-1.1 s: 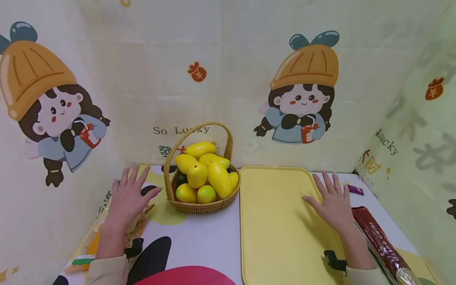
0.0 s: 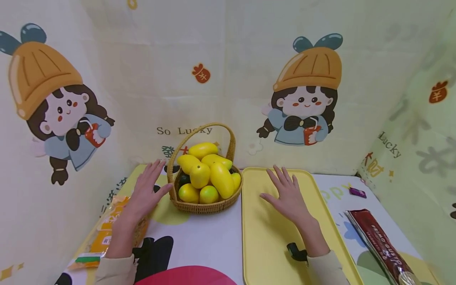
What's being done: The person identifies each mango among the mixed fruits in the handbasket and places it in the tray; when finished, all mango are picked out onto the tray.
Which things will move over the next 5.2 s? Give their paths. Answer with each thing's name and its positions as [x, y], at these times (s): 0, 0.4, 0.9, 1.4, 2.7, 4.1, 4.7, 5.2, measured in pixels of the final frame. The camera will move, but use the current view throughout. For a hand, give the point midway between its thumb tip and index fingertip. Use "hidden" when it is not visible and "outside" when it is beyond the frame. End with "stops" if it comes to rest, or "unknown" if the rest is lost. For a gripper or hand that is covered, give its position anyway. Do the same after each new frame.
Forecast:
yellow mango: [222, 180] [222, 180] [222, 180] [220, 177] [253, 168] stops
left hand: [166, 173] [170, 171] [170, 167] [173, 161] stops
right hand: [265, 184] [244, 181] [222, 178] [218, 177] [255, 168] [260, 169] [232, 161] [195, 174]

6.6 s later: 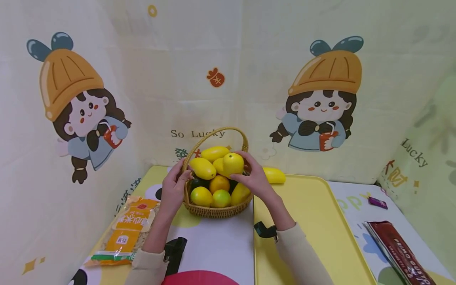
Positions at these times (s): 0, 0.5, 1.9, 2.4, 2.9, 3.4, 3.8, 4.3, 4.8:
yellow mango: [233, 165] [252, 161] [297, 171] [296, 177] [297, 176] [301, 177] stops
right hand: [232, 164] [251, 161] [300, 173] [304, 177] [306, 174] [288, 169] [271, 171] [249, 180] [226, 199]

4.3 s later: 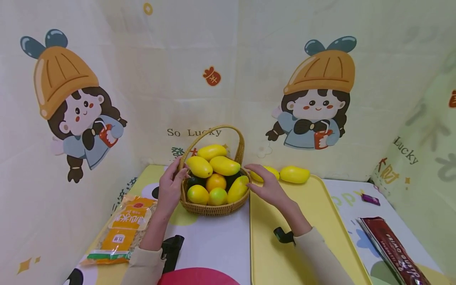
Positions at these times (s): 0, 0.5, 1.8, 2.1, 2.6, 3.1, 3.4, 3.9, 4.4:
yellow mango with green tip: [217, 196] [217, 196] [217, 196] [218, 195] [232, 185] [255, 170] [263, 172] [269, 185] [268, 186]
right hand: [245, 178] [222, 196] [212, 197] [212, 196] [223, 183] [249, 168] [258, 172] [264, 182] [267, 188]

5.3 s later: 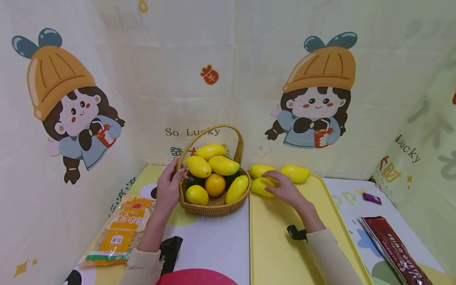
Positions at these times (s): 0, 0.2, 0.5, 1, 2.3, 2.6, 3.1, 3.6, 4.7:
yellow mango: [237, 190] [237, 190] [237, 190] [235, 190] [226, 196] [224, 196] [223, 196] [225, 194] [244, 183]
right hand: [263, 184] [258, 182] [247, 183] [237, 185] [228, 195] [225, 198] [226, 198] [227, 196] [246, 184]

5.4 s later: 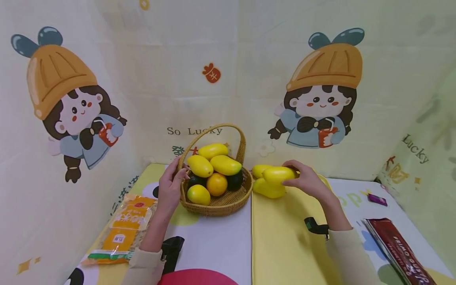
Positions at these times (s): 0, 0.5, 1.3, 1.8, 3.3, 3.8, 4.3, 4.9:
yellow mango: [279, 176] [296, 182] [300, 187] stops
right hand: [282, 176] [300, 182] [302, 176] [271, 175] [229, 169] [230, 166] [230, 167] [236, 169]

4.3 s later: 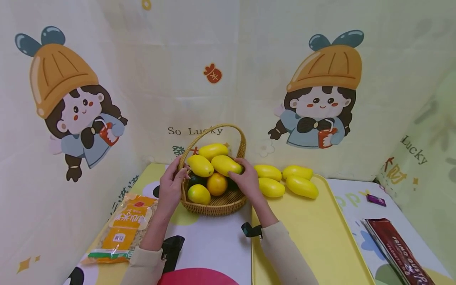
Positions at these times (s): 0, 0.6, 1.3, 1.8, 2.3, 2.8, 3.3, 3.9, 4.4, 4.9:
yellow mango: [227, 166] [232, 167] [249, 174] [262, 180] [272, 192] [270, 202] stops
right hand: [231, 166] [237, 169] [256, 175] [271, 180] [279, 192] [278, 201] [280, 202] [279, 196] [266, 189] [248, 184]

